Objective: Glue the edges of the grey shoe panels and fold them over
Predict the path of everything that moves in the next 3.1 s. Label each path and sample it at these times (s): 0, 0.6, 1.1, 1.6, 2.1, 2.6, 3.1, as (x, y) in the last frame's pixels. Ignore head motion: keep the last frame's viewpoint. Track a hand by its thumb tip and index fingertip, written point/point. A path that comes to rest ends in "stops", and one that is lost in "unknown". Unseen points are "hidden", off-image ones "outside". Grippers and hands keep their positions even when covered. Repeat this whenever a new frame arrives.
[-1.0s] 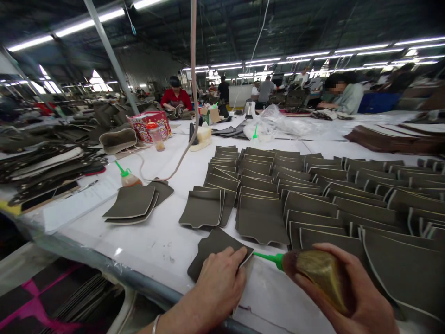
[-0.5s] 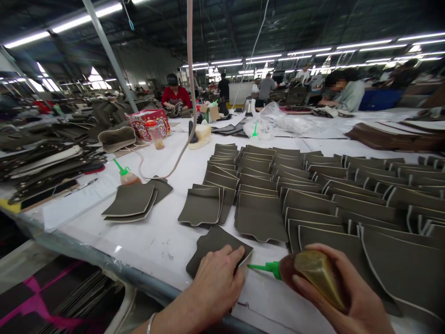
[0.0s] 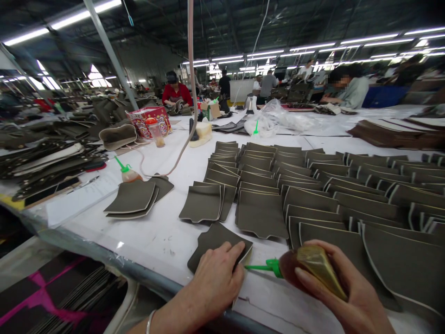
amber glue bottle with green nozzle: (310, 270) (307, 290) (308, 293) (304, 295) (314, 280) (315, 292) (308, 286)
right hand: (302, 261)/(307, 246) (300, 278)/(304, 259) (298, 288)/(302, 268) (298, 284)/(303, 262) (304, 283)/(311, 257) (307, 285)/(313, 260) (302, 283)/(307, 260)

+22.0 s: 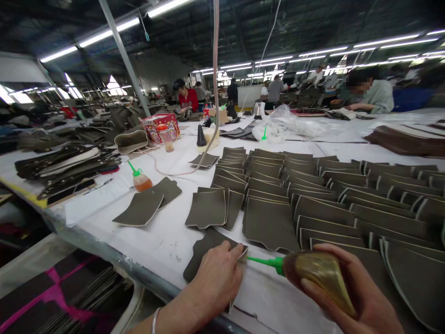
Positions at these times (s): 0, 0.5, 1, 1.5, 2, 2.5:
amber glue bottle with green nozzle: (317, 276) (305, 273) (305, 266) (305, 266) (301, 280) (305, 273)
right hand: (305, 280)/(315, 250) (293, 273)/(303, 249) (295, 266)/(304, 246) (296, 266)/(305, 246) (293, 277)/(298, 253) (297, 272)/(304, 252)

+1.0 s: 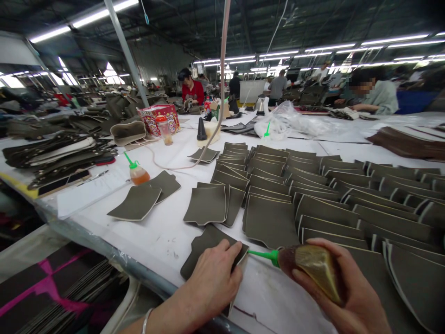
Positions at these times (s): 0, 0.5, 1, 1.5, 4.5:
amber glue bottle with green nozzle: (309, 268) (308, 268) (304, 282) (309, 275) hidden
right hand: (299, 268)/(308, 247) (300, 267)/(309, 247) (296, 279)/(301, 253) (301, 274)/(307, 253) unknown

